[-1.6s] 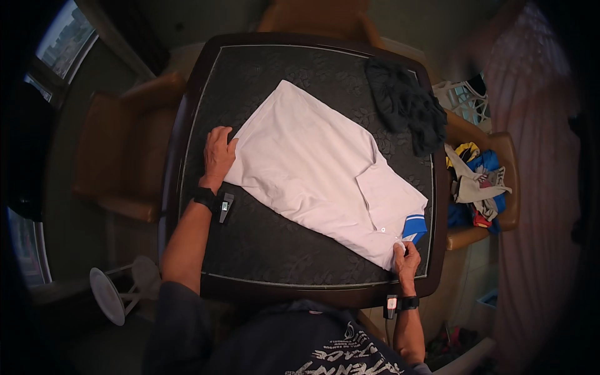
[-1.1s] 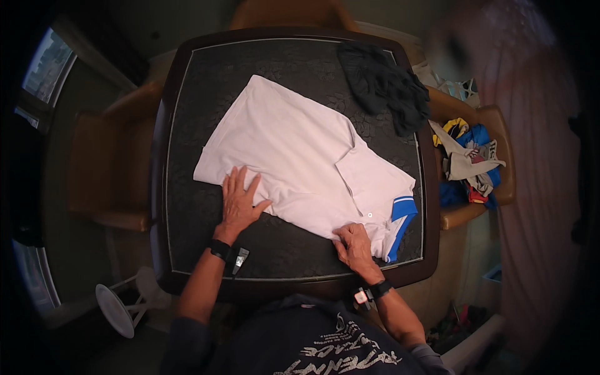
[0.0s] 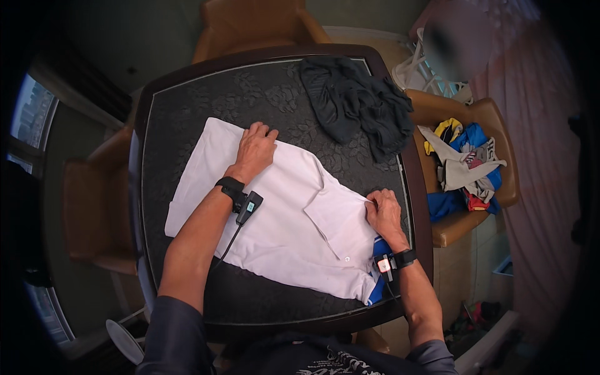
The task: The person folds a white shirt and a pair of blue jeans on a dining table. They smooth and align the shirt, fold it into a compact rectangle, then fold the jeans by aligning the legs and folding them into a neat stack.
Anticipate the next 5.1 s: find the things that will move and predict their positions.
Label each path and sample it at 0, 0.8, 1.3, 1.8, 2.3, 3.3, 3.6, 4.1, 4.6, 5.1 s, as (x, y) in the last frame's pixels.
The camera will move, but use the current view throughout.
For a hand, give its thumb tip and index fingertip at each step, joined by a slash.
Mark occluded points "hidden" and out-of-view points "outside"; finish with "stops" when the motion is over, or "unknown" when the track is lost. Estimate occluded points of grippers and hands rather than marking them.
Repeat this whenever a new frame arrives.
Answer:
white polo shirt with blue collar: (277, 216) (277, 213) (281, 211) (274, 213) (272, 211) (273, 224) (281, 228) (286, 228) (285, 232) (281, 234)
left hand: (277, 145)/(277, 134) (323, 170)/(322, 168) (248, 139)/(258, 130) (222, 128)/(227, 124) (214, 133)/(217, 130) (225, 200)/(219, 183) (248, 225)/(238, 207) (352, 299)/(359, 280) (356, 289)/(356, 282) (345, 286)/(352, 276)
right hand: (369, 204)/(370, 200) (369, 201)/(374, 194) (358, 199)/(362, 190) (362, 191)/(363, 187) (364, 193)/(363, 189) (347, 241)/(347, 235) (382, 231)/(386, 221) (386, 238)/(391, 227) (395, 243)/(388, 231) (396, 238)/(391, 232)

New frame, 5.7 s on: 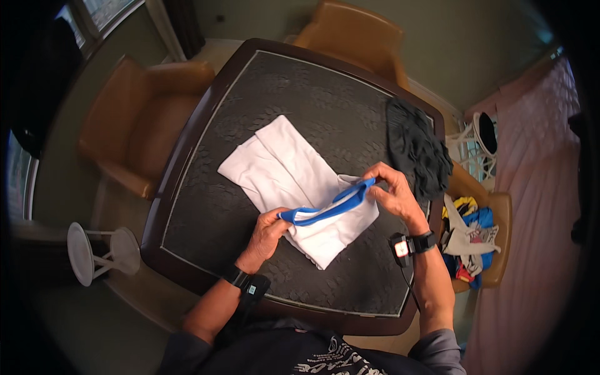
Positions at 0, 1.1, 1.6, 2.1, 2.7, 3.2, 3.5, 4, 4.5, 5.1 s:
white polo shirt with blue collar: (305, 192) (294, 190) (290, 189) (291, 179) (292, 184) (290, 183) (292, 184) (286, 183) (287, 188) (282, 186)
left hand: (290, 221)/(297, 216) (276, 135)/(274, 125) (255, 138)/(253, 133) (226, 165)/(224, 164) (235, 171)/(235, 168) (232, 171)/(235, 167) (230, 169)/(232, 166) (233, 165)/(228, 159) (269, 199)/(263, 191) (251, 185)/(245, 178)
right hand: (367, 192)/(366, 184) (321, 185)/(329, 170) (320, 175)/(325, 163) (264, 185)/(263, 178) (262, 160)/(263, 150) (250, 169)/(250, 157) (254, 166)/(255, 160) (269, 152)/(270, 147) (316, 163)/(318, 158) (300, 148)/(304, 138)

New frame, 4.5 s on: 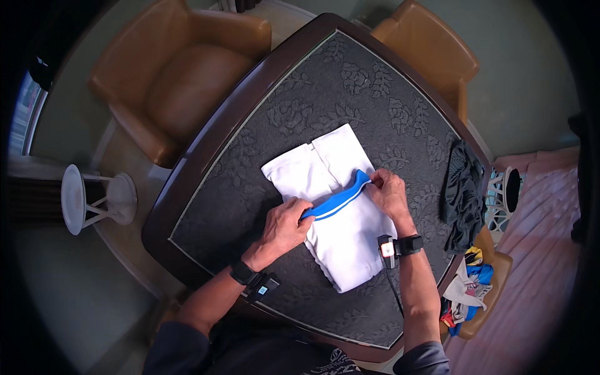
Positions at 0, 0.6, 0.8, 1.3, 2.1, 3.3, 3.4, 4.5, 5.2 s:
white polo shirt with blue collar: (333, 206) (327, 203) (329, 203) (333, 204) (334, 211) (349, 233) (350, 234) (347, 232) (342, 258)
left hand: (311, 216)/(308, 206) (293, 192)/(288, 181) (293, 202)/(283, 186) (322, 242)/(321, 239) (335, 283)/(329, 280) (294, 243)/(309, 238) (293, 241)/(308, 236) (368, 191)/(356, 170) (324, 213)/(322, 211)
right hand: (369, 186)/(372, 180) (358, 164)/(364, 153) (362, 180)/(372, 168) (368, 199)/(369, 199) (384, 227)/(387, 227) (390, 199)/(388, 197) (392, 198)/(390, 195) (384, 238)/(395, 234) (367, 296)/(368, 290)

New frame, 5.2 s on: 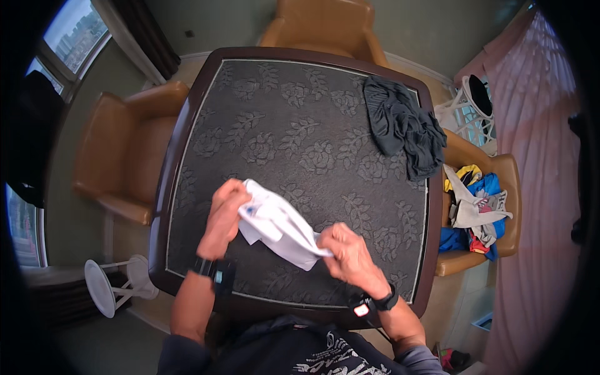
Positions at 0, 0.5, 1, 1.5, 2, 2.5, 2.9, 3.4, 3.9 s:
white polo shirt with blue collar: (279, 225) (257, 267) (272, 278) (286, 290) (313, 296) (358, 315) (348, 344) outside outside
left hand: (249, 196)/(246, 194) (222, 288)/(224, 273) (238, 287)/(238, 277) (255, 295)/(255, 286) (283, 308)/(283, 298) (340, 335)/(338, 325) (343, 360)/(340, 352) outside outside
right hand: (328, 253)/(321, 246) (308, 283)/(313, 279) (301, 283)/(298, 271) (315, 283)/(314, 271) (347, 276)/(342, 269) (380, 285)/(371, 277) (353, 317)/(343, 313) outside outside

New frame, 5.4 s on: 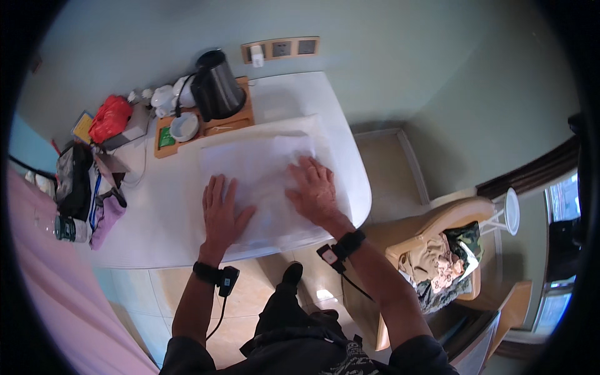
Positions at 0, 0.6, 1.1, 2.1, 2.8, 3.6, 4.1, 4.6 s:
white polo shirt with blue collar: (262, 186) (279, 193) (279, 193) (279, 193) (279, 193) hidden hidden hidden
digital camouflage trousers: (442, 293) (442, 293) (442, 293) (435, 291) (474, 340) outside outside outside
khaki trousers: (419, 260) (419, 260) (419, 260) (426, 242) (489, 297) (438, 365) stops
peach patterned shirt: (444, 270) (444, 270) (444, 270) (442, 263) (500, 300) (469, 337) (465, 330) (464, 327)
light gray sweatpants: (402, 283) (402, 283) (402, 283) hidden hidden (434, 345) (425, 350) (423, 350)
blue jeans: hidden hidden hidden hidden hidden (446, 335) (434, 339) (430, 342)
left hand: (249, 207)/(233, 181) (364, 280)/(369, 268) (396, 279)/(403, 251) (406, 258)/(404, 259) (475, 315)/(475, 311) outside/(419, 373) (431, 352)/(451, 345) (441, 347)/(445, 346)
right hand: (290, 192)/(292, 167) (395, 286)/(402, 281) (399, 309)/(401, 310) (403, 293)/(406, 285) (445, 353)/(449, 348) outside outside (419, 367)/(429, 365)

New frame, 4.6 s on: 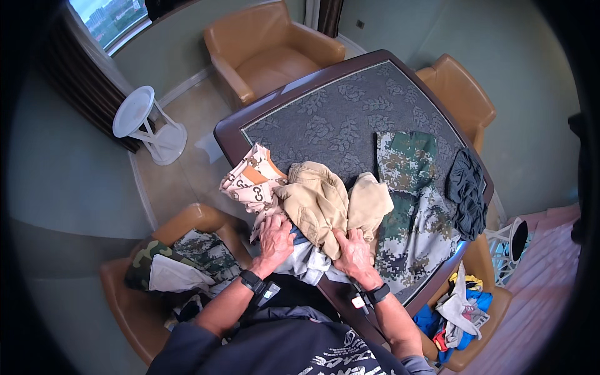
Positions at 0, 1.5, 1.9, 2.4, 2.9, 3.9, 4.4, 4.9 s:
digital camouflage trousers: (412, 211) (412, 211) (412, 211) (410, 215) (399, 216) (393, 166) (401, 181) (408, 185)
khaki trousers: (333, 206) (368, 139) (368, 139) (371, 133) (358, 96) stops
peach patterned shirt: (255, 183) (342, 90) (342, 90) (342, 90) (342, 90) hidden hidden hidden
light gray sweatpants: (305, 261) (287, 157) (286, 135) (296, 136) stops
blue jeans: (297, 234) (317, 94) (317, 94) (317, 94) (317, 94) (317, 94) (317, 94) (376, 140)
left hand: (292, 234)/(288, 228) (276, 203)/(275, 187) (269, 106)/(271, 102) (354, 194)/(355, 187) (377, 215)/(360, 191) (374, 157)/(376, 155) (386, 208)/(390, 201) (376, 169)/(393, 146)
right hand: (339, 258)/(334, 234) (307, 213)/(315, 206) (287, 133)/(289, 129) (428, 238)/(446, 234) (401, 249)/(407, 246) (402, 204)/(398, 204) (416, 241)/(410, 241) (442, 227)/(447, 225)

